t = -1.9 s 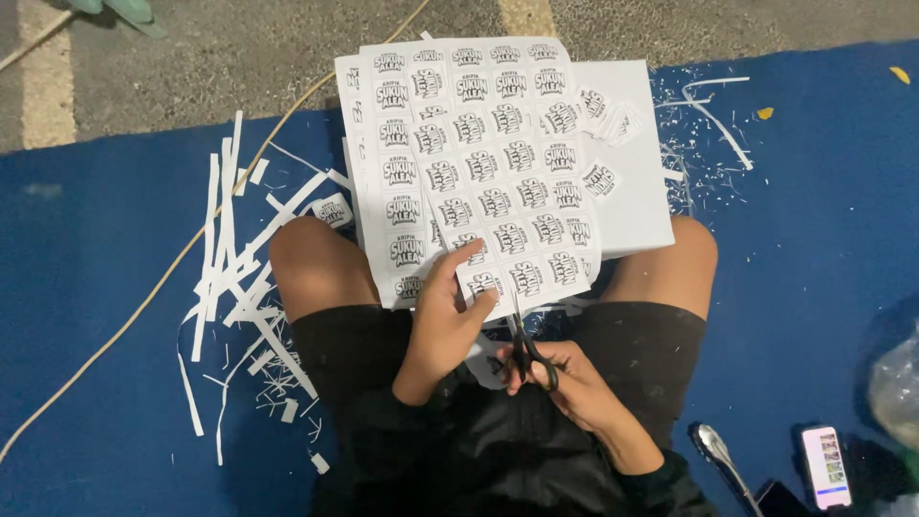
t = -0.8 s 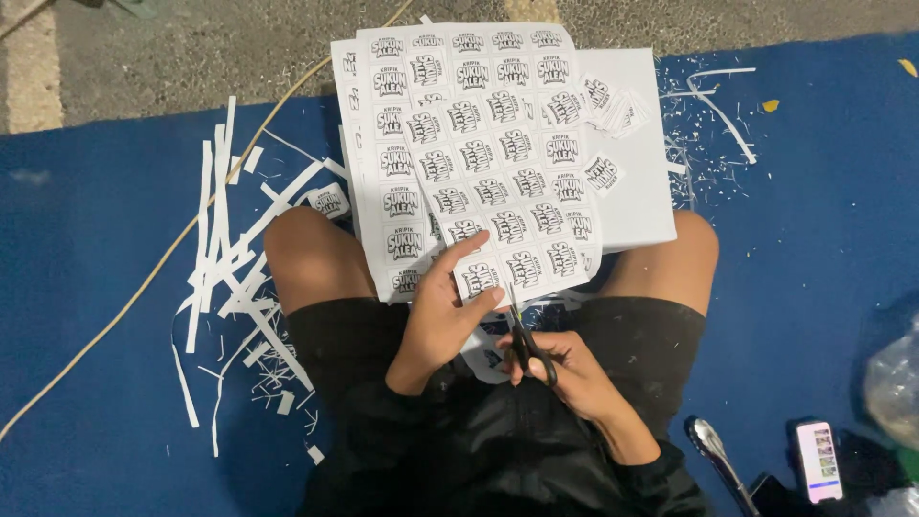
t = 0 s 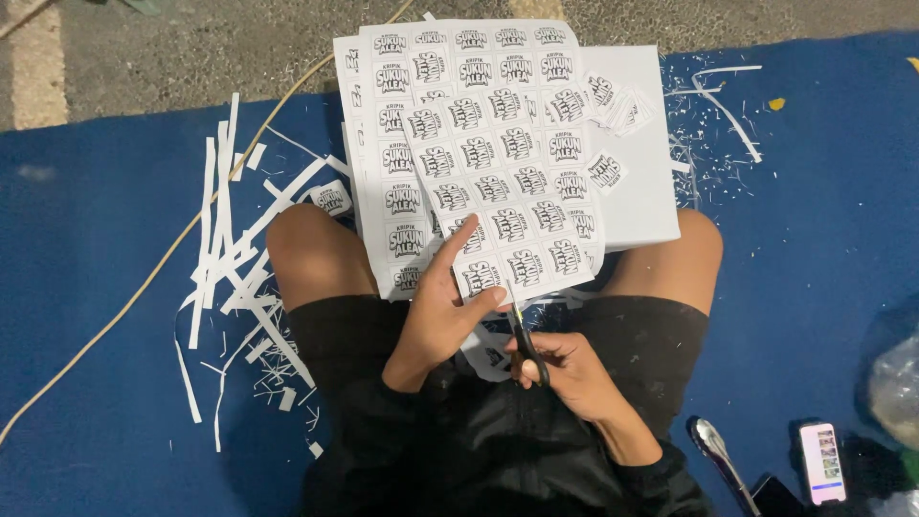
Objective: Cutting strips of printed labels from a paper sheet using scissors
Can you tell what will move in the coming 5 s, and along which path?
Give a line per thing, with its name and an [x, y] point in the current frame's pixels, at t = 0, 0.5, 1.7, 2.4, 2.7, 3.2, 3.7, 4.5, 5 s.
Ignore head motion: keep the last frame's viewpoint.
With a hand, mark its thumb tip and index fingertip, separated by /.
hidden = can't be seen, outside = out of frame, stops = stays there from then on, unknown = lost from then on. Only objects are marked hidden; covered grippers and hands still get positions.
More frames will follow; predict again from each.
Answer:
printed label sheet piece: [498, 208] [499, 212] [504, 208] [505, 221] [516, 231] [518, 238] [517, 244] stops
left hand: [497, 289]/[470, 218] [502, 295]/[470, 216] [515, 319]/[483, 234] [507, 284]/[495, 223] [516, 295]/[501, 222] [517, 305]/[506, 227] [521, 318]/[493, 221] [521, 305]/[496, 215] [517, 311]/[494, 222]
right hand: [516, 364]/[504, 348] [515, 355]/[499, 343] [523, 350]/[530, 288] [526, 363]/[516, 352] [535, 360]/[520, 355] [532, 356]/[523, 350] [530, 349]/[523, 334] stops

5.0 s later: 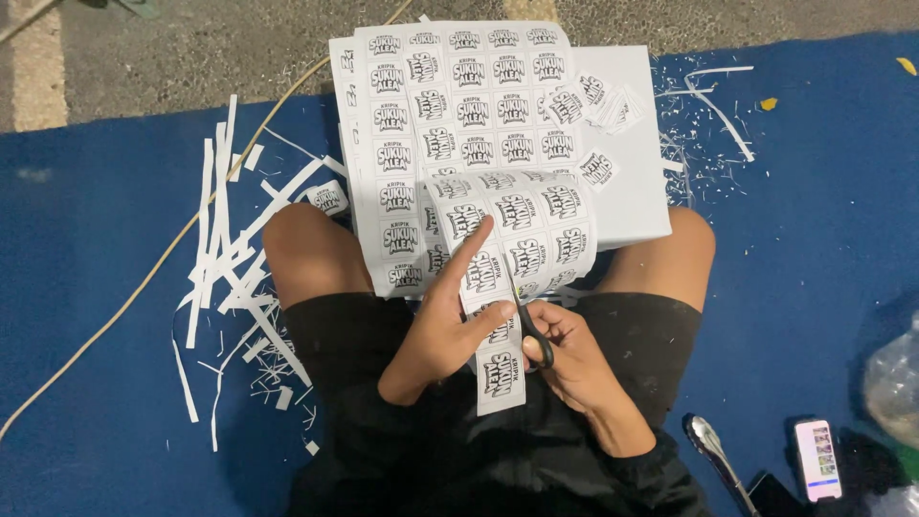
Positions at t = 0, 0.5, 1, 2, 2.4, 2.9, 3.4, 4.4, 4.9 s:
black-handled scissors: [526, 319] [529, 331] [530, 330] [530, 330] [532, 330] [531, 316] [535, 318] [534, 263] [598, 271]
printed label sheet piece: [514, 241] [514, 235] [518, 236] [526, 240] [526, 245] [539, 249] [543, 251] [513, 342] [513, 342]
printed label strip: hidden hidden hidden hidden hidden hidden hidden [472, 263] [456, 96]
left hand: [510, 306]/[487, 219] [505, 290]/[485, 205] [509, 296]/[487, 206] [505, 288]/[493, 201] [512, 304]/[495, 209] [518, 319]/[506, 215] [514, 295]/[500, 216] [475, 233]/[466, 163] [502, 165]/[503, 136]
right hand: [520, 341]/[512, 327] [522, 350]/[512, 336] [520, 351]/[511, 338] [520, 354]/[513, 334] [520, 350]/[511, 328] [525, 339]/[517, 316] [527, 341]/[520, 315] [518, 287]/[517, 262] [590, 293]/[583, 276]

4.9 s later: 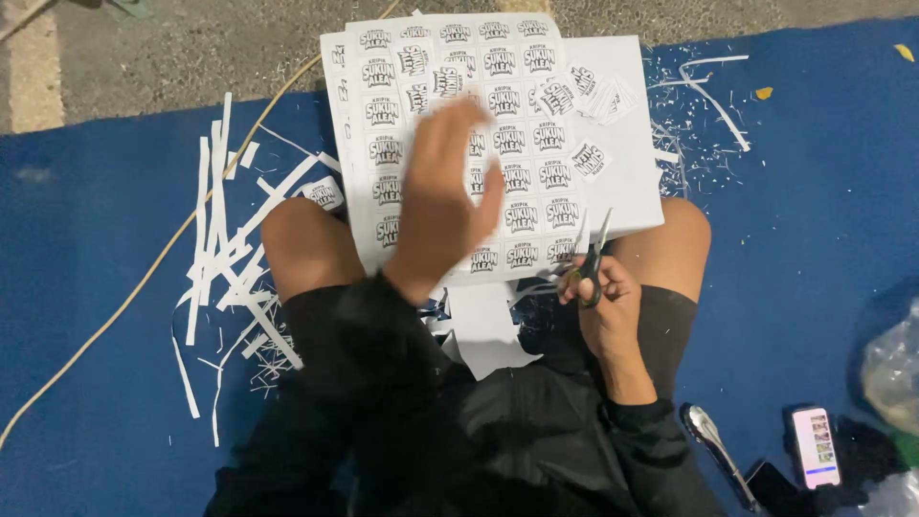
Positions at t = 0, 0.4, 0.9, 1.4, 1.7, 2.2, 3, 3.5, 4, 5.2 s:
black-handled scissors: [592, 261] [602, 252] [614, 253] [634, 260] [589, 231] [576, 233] [521, 325] [520, 326] [521, 321] [524, 318]
printed label sheet piece: [484, 327] [487, 316] [493, 322] [528, 291] [512, 229] [466, 210] [472, 205] [469, 202] [473, 206] [480, 213]
left hand: [492, 156]/[492, 127] [491, 372]/[503, 369] [500, 387]/[509, 386] [501, 233]/[497, 188] [468, 154]/[448, 146] [482, 274]/[466, 219] [489, 276]/[468, 213] [489, 279]/[464, 215] [496, 288]/[468, 219] [491, 281]/[472, 205]
right hand: [584, 283]/[577, 266] [599, 268]/[588, 252] [613, 268]/[601, 253] [629, 288]/[611, 256] [552, 249]/[577, 231] [542, 246]/[561, 229] [522, 349]/[501, 331] [515, 352]/[506, 334] [514, 342]/[504, 326] [518, 335]/[506, 322]

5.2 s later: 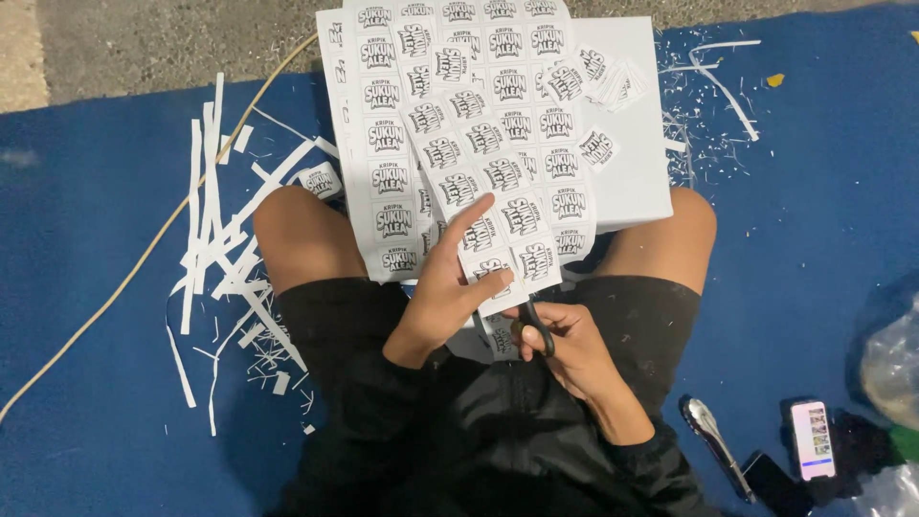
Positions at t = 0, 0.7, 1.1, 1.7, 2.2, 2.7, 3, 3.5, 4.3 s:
black-handled scissors: [527, 310] [540, 308] [541, 306] [536, 303] [540, 310] [544, 305] [543, 294] [534, 314] [539, 312]
printed label sheet piece: [488, 204] [501, 211] [508, 218] [508, 220] [511, 224] [521, 233] [528, 240] [520, 229] [526, 228]
left hand: [494, 272]/[476, 193] [521, 295]/[501, 199] [528, 313]/[508, 213] [503, 251]/[500, 197] [514, 269]/[500, 180] [527, 289]/[508, 198] [529, 309]/[508, 206] [512, 265]/[500, 181] [518, 279]/[500, 181]
right hand: [521, 328]/[509, 314] [528, 329]/[519, 295] [531, 323]/[528, 296] [532, 325]/[530, 312] [527, 330]/[527, 310] [529, 320]/[530, 302] [528, 311]/[530, 295] [524, 340]/[524, 316] [523, 335]/[524, 306]

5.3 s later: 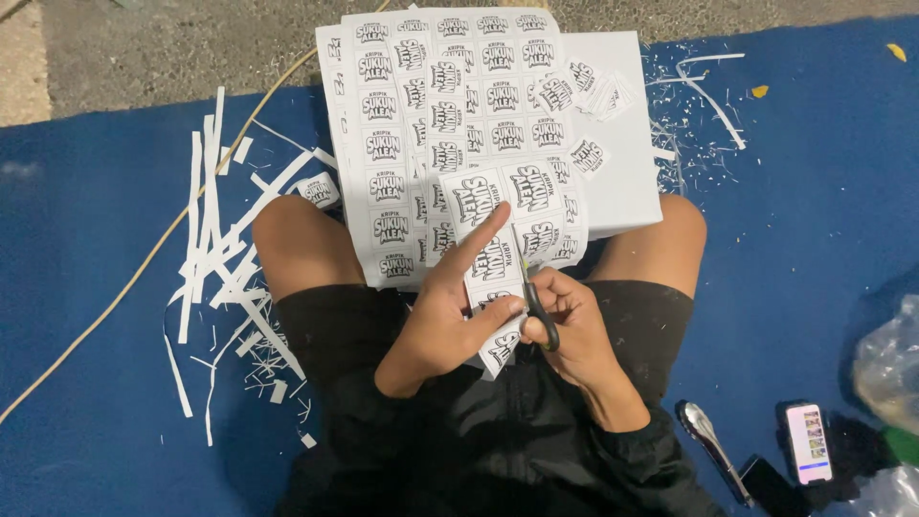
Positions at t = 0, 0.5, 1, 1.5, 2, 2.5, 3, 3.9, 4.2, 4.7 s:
black-handled scissors: [533, 300] [522, 299] [528, 309] [532, 306] [532, 294] [530, 272] [509, 197] [516, 198] [519, 199] [617, 223]
printed label sheet piece: [526, 233] [532, 228] [536, 230] [541, 234] [542, 234] [539, 227] [492, 332] [498, 300] [513, 295] [499, 304]
printed label strip: hidden hidden hidden hidden hidden hidden [450, 200] [454, 156] stops
left hand: [518, 303]/[500, 209] [503, 291]/[493, 204] [509, 265]/[497, 197] [515, 276]/[503, 204] [518, 280]/[505, 204] [517, 270]/[500, 194] [454, 157]/[450, 89] [505, 318]/[476, 272] [522, 323]/[506, 292] [505, 290]/[496, 226]
right hand: [520, 323]/[523, 297] [517, 333]/[519, 305] [519, 341]/[519, 306] [522, 335]/[522, 301] [523, 325]/[520, 292] [518, 292]/[515, 267] [491, 206]/[490, 189] [512, 195]/[494, 191] [515, 185]/[492, 189] [603, 240]/[589, 229]

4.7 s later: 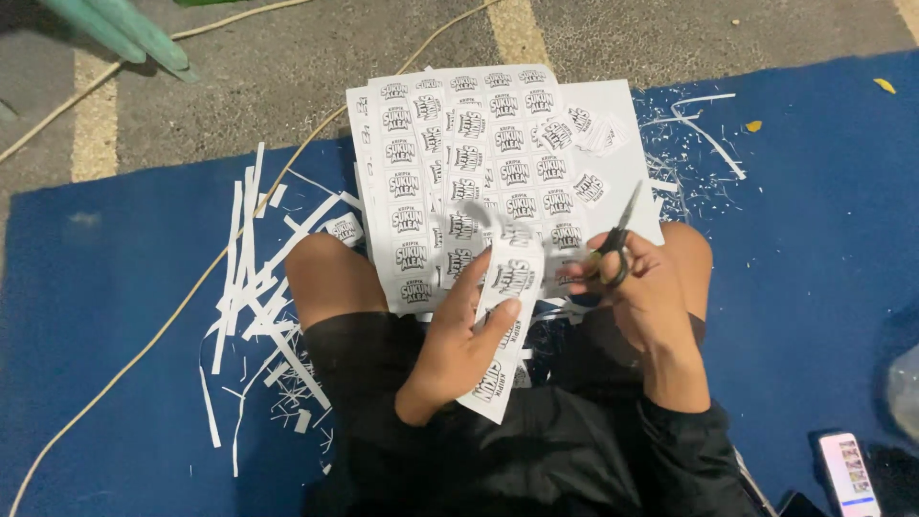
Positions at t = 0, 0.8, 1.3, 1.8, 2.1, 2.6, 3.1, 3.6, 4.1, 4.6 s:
black-handled scissors: [616, 240] [690, 189] [543, 308] [532, 297] [533, 293] stops
printed label sheet piece: [507, 309] [577, 203] [552, 212] [552, 213] [556, 217] [560, 225] stops
left hand: [514, 300]/[504, 245] [484, 248]/[465, 212] [502, 243]/[500, 227] [504, 236]/[491, 221] [507, 241]/[496, 222] [511, 246]/[500, 227] [508, 246]/[497, 227] [511, 246]/[499, 223] [514, 250]/[502, 226] [517, 238]/[507, 225]
right hand: [603, 255]/[591, 248] [645, 187]/[676, 190] [537, 324]/[522, 317] [530, 318]/[510, 310] [532, 315]/[508, 299] [526, 316]/[510, 304] [526, 317]/[512, 301] [524, 316]/[514, 301] stops

